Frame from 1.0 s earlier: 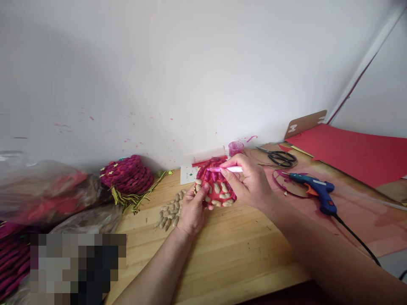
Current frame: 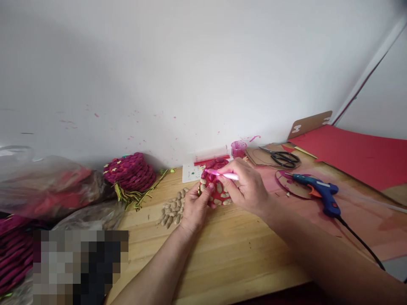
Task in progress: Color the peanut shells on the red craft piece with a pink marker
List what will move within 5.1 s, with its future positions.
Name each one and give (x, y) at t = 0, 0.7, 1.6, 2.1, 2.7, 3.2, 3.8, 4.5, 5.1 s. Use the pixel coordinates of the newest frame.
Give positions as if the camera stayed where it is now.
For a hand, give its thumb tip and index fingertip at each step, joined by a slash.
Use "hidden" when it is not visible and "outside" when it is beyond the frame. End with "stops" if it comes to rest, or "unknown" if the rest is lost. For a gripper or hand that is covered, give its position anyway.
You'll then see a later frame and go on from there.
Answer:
red craft piece with peanut shells: (216, 183) (213, 179) (212, 177) (212, 177) (217, 184) (218, 183) (207, 174) (211, 178) (212, 181)
pink and white marker: (222, 174) (221, 180) (228, 172) (229, 172) (221, 177) (230, 167) (240, 162) (239, 159) (249, 132)
left hand: (216, 184)/(214, 190) (215, 186)/(213, 188) (213, 185)/(215, 184) (213, 186)/(215, 187) (217, 183)/(214, 190) (217, 184)/(213, 185) (208, 178)/(203, 177) (210, 180)/(207, 180) (209, 180)/(209, 179)
right hand: (221, 177)/(219, 177) (221, 181)/(218, 181) (226, 174)/(226, 176) (228, 172)/(226, 174) (220, 176)/(220, 177) (228, 166)/(229, 168) (235, 160)/(238, 163) (236, 157)/(239, 160) (246, 132)/(247, 132)

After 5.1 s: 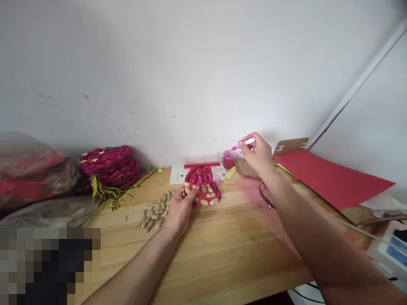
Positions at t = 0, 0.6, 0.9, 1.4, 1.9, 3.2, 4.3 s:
red craft piece with peanut shells: (202, 186) (200, 183) (200, 183) (197, 178) (196, 177) (205, 185) (205, 185)
pink and white marker: (243, 144) (230, 150) (231, 149) (232, 149) (232, 150) (226, 181) (224, 184)
left hand: (201, 185)/(199, 184) (198, 181)/(197, 182) (198, 182)/(196, 182) (197, 181)/(193, 181) (194, 180)/(191, 180) (205, 186)/(202, 186) (207, 189)/(205, 191)
right hand: (240, 143)/(241, 144) (226, 154)/(230, 153) (227, 153)/(231, 153) (228, 152)/(231, 154) (230, 151)/(230, 153) (224, 179)/(225, 181) (222, 183)/(223, 186)

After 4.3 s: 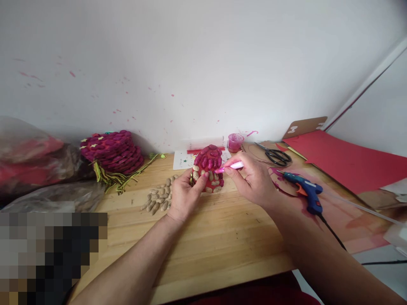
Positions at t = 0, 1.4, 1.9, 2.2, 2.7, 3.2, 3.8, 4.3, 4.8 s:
red craft piece with peanut shells: (209, 169) (206, 165) (205, 165) (204, 163) stops
left hand: (210, 173)/(208, 175) (204, 167)/(202, 170) (205, 168)/(202, 169) (203, 167)/(201, 168) (204, 168)/(202, 171) (206, 168)/(200, 169) (204, 167)/(197, 167) stops

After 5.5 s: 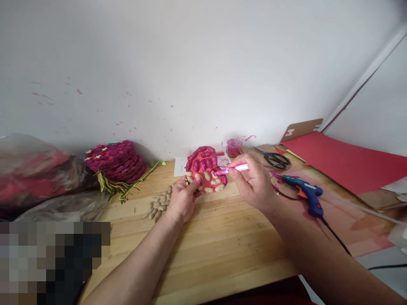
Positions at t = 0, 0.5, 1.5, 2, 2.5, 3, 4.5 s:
pink and white marker: (231, 169) (233, 169) (230, 172) (229, 174) (228, 175) stops
left hand: (206, 176)/(199, 177) (205, 175)/(199, 178) (205, 174)/(204, 177) (209, 177)/(207, 180) stops
right hand: (230, 169)/(231, 169) (231, 168)/(231, 170) (227, 171)/(228, 173) (226, 173)/(227, 176) (225, 174)/(226, 178) (223, 176)/(223, 179) (223, 175)/(222, 178)

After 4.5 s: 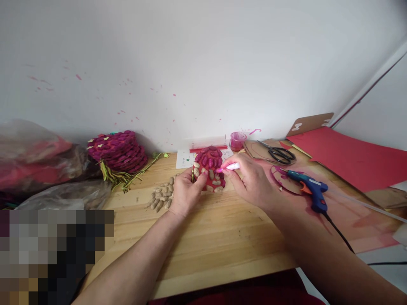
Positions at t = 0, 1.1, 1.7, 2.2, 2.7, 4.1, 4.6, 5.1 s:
pink and white marker: (228, 168) (226, 173) (229, 169) (231, 166) (226, 171) (234, 163) (237, 162) (238, 159)
right hand: (226, 167)/(225, 170) (222, 174)/(222, 177) (226, 169)/(226, 172) (227, 167)/(227, 171) (223, 172)/(223, 175) (234, 159)/(234, 161) (235, 158)/(236, 161) (237, 156)/(237, 158)

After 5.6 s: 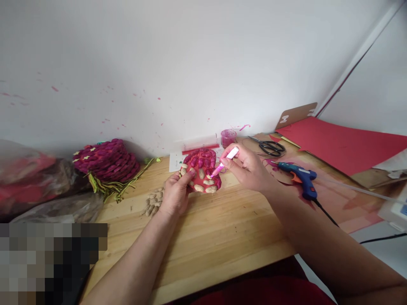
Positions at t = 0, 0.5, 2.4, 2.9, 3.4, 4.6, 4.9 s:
red craft piece with peanut shells: (202, 171) (201, 170) hidden (202, 171) (198, 170) (190, 165) (188, 164)
pink and white marker: (225, 163) (224, 161) (218, 168) (220, 167) (216, 169) stops
right hand: (222, 158)/(224, 161) (223, 158)/(224, 160) (215, 166)/(216, 168) (215, 167)/(215, 169) (212, 169)/(213, 172) stops

